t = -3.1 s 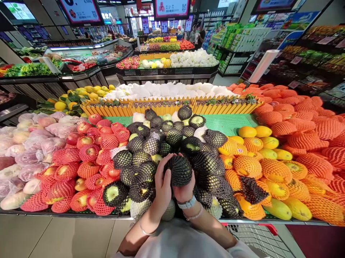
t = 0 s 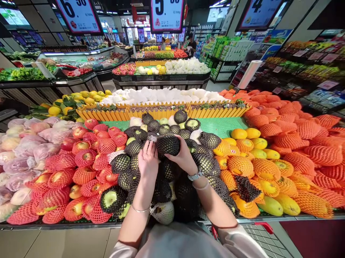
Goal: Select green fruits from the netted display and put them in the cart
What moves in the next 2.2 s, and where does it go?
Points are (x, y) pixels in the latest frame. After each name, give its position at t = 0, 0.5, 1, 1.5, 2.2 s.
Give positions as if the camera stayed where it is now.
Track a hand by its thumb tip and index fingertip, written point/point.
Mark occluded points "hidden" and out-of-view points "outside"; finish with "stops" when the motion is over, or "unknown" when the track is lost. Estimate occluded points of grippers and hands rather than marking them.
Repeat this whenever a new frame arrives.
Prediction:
empty black foam net: (246, 189) (246, 189) (257, 192) (197, 182) (189, 179)
left hand: (143, 148)/(148, 140) (140, 152)/(141, 148) (143, 158)/(147, 157) (190, 181)/(185, 179) (184, 184)/(178, 188)
right hand: (165, 154)/(172, 135) (174, 158)/(179, 138) (261, 190)/(259, 186) (197, 176)/(191, 172) (192, 175)/(199, 171)

